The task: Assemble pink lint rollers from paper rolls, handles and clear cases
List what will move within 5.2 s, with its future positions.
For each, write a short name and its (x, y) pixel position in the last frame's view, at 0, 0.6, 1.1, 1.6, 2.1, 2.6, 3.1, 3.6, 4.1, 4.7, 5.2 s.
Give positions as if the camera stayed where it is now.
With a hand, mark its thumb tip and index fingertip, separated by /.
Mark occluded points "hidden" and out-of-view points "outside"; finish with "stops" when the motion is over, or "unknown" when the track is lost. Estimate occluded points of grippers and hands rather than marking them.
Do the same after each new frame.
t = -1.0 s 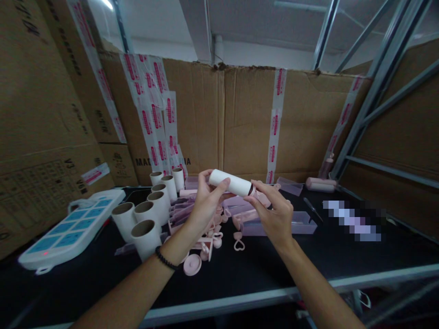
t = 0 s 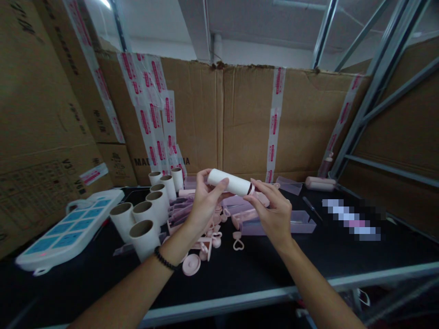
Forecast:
white paper roll: (229, 182) (230, 181) (230, 187) (237, 199) (249, 189) (246, 186) (250, 190) (245, 192) (238, 188) (229, 179) (226, 179)
round pink end cap: (252, 189) (251, 188) (236, 204) (231, 221) (251, 200) (249, 210) (250, 214) (246, 215) (237, 200) (229, 185) (228, 184)
pink roller frame: hidden (282, 197) (282, 197) (282, 197) (282, 197) (282, 197) (282, 197) (282, 197) (282, 197) (279, 202) (281, 180)
left hand: (228, 179)/(213, 173) (231, 182)/(212, 171) (227, 179)/(225, 174) (236, 190)/(240, 178) (245, 204)/(237, 170) (246, 217)/(229, 163) (247, 221)/(238, 165) (249, 223)/(242, 172) (246, 213)/(231, 170) (223, 185)/(226, 175) (222, 185)/(222, 175)
right hand: (247, 196)/(251, 181) (246, 197)/(251, 179) (237, 208)/(246, 182) (229, 225)/(264, 170) (247, 206)/(270, 165) (252, 215)/(269, 163) (248, 218)/(279, 161) (252, 225)/(265, 163) (278, 189)/(290, 194) (272, 199)/(282, 201) (287, 172)/(288, 176)

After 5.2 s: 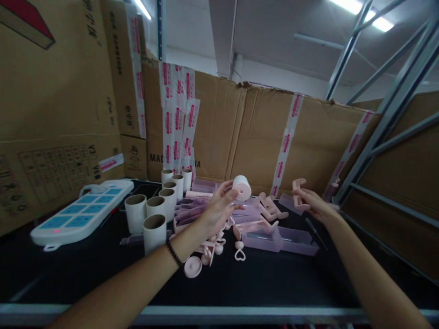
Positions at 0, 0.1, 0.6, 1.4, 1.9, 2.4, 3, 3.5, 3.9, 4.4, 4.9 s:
white paper roll: (241, 186) (242, 187) (238, 186) (243, 186) (240, 183) (244, 184) (250, 188) (251, 189) (251, 190) (244, 194) (236, 193)
round pink end cap: (242, 192) (245, 193) (246, 196) (250, 200) (249, 196) (251, 199) (256, 207) hidden hidden hidden hidden
pink roller frame: (298, 196) (303, 190) (285, 172) (297, 187) (300, 190) (303, 193) (288, 189) (285, 190) (284, 191) (279, 190) (265, 199)
left hand: (238, 191)/(236, 183) (241, 193)/(236, 182) (247, 198)/(229, 178) (252, 205)/(233, 174) (248, 200)/(228, 172) (253, 206)/(232, 171) (258, 217)/(240, 173) (256, 219)/(242, 172) (257, 220)/(244, 174) (249, 197)/(240, 177) (241, 195)/(237, 182)
right hand: (294, 190)/(295, 193) (296, 188)/(296, 188) (267, 165)/(255, 172) (280, 175)/(266, 177) unknown

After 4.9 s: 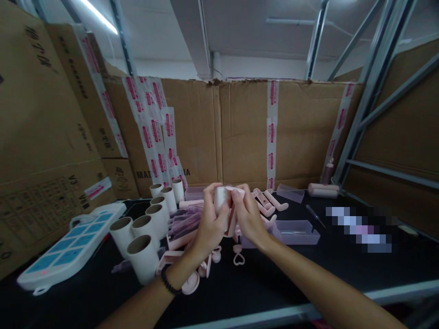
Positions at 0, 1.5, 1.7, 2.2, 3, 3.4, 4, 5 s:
white paper roll: (222, 198) (224, 198) (225, 196) (227, 198) (226, 198) (226, 198) (227, 199) (220, 175)
pink roller frame: (233, 208) (234, 210) (235, 209) (235, 208) (233, 208) (233, 208) (233, 209) (223, 184)
left hand: (227, 200)/(222, 186) (230, 203)/(228, 184) (230, 204)/(225, 179) (232, 206)/(227, 184) (231, 207)/(227, 184) (231, 207)/(228, 183) (232, 208)/(229, 185) (217, 189)/(201, 176)
right hand: (234, 191)/(233, 196) (236, 186)/(239, 193) (237, 186)/(240, 193) (237, 188)/(239, 194) (236, 188)/(240, 195) (236, 189)/(239, 195) (234, 191)/(238, 196) (237, 192)/(236, 181)

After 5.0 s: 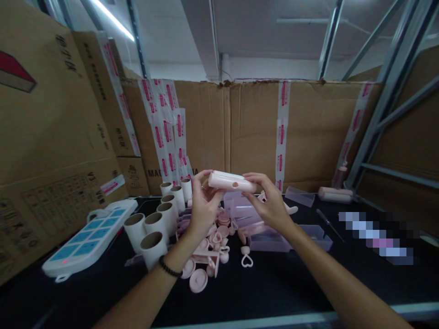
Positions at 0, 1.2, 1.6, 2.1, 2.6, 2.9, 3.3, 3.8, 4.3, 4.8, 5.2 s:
white paper roll: (230, 175) (235, 193) (230, 193) (248, 173) (256, 169) (235, 194) (232, 200) (204, 195) stops
pink roller frame: (233, 184) (235, 181) (232, 180) (257, 171) (265, 166) (239, 183) (233, 188) (212, 188) stops
left hand: (227, 189)/(212, 175) (228, 189)/(222, 186) (231, 193)/(224, 183) (216, 184)/(224, 191) (212, 185)/(220, 197) (228, 187)/(225, 181) (230, 190)/(223, 185) (203, 177)/(205, 180) (204, 177)/(206, 178) (204, 177)/(207, 180) (200, 177)/(206, 180)
right hand: (246, 193)/(246, 182) (249, 184)/(247, 192) (245, 189)/(242, 188) (259, 177)/(256, 187) (265, 173)/(262, 181) (245, 192)/(246, 193) (242, 195)/(242, 197) (232, 202)/(234, 200) (221, 215)/(220, 203) (223, 213)/(225, 207) (246, 183)/(251, 186)

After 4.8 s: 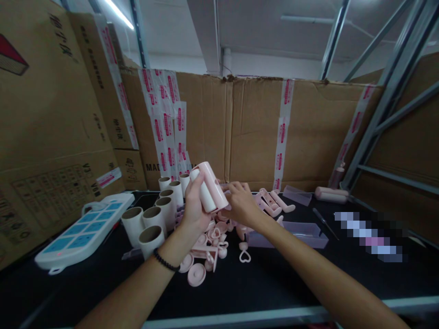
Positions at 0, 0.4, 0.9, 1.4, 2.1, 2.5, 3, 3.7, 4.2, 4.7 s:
pink roller frame: (214, 186) (212, 185) (215, 186) (216, 187) (219, 188) (219, 188) (222, 190) stops
translucent pink handle: hidden (237, 173) (247, 178) (250, 191) (246, 186) (246, 174) (252, 182) (244, 183) stops
left hand: (205, 171)/(208, 175) (202, 172)/(207, 175) (206, 174)/(207, 176) (209, 174)/(210, 175) (211, 175)/(212, 177) (213, 175)/(212, 177) (216, 177)/(212, 176) (218, 177)/(212, 176) (219, 181)/(212, 178) (221, 182)/(214, 177)
right hand: (222, 209)/(224, 203) (247, 180)/(251, 183) (242, 192)/(240, 183) (254, 189)/(246, 181) (250, 184)/(241, 182) (257, 179)/(257, 179) (265, 175)/(262, 174) (262, 178)/(260, 176) (262, 178)/(261, 178) (259, 181)/(258, 180)

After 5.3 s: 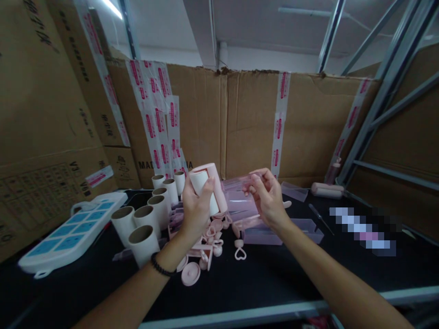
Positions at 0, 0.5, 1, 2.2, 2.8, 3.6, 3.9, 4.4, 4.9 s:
white paper roll: (205, 193) (229, 202) (235, 175) (234, 185) (240, 197) hidden hidden (221, 209) (223, 210)
pink roller frame: (219, 187) (235, 190) (232, 184) (244, 182) (248, 188) hidden hidden (224, 199) (226, 200)
translucent pink handle: (239, 183) (254, 178) (244, 200) (254, 181) (262, 175) (237, 197) (236, 200) (200, 173) (203, 173)
left hand: (213, 179)/(206, 174) (232, 192)/(225, 183) (229, 191)/(224, 180) (220, 180)/(223, 177) (216, 179)/(218, 175) (240, 204)/(237, 195) (240, 206)/(239, 192) (215, 179)/(214, 174) (218, 179)/(215, 175)
right hand: (253, 177)/(254, 178) (267, 167)/(265, 166) (247, 214)/(251, 198) (261, 171)/(263, 177) (274, 164)/(274, 166) (235, 207)/(239, 192) (234, 211)/(238, 197) (244, 233)/(240, 235) (252, 265)/(243, 262)

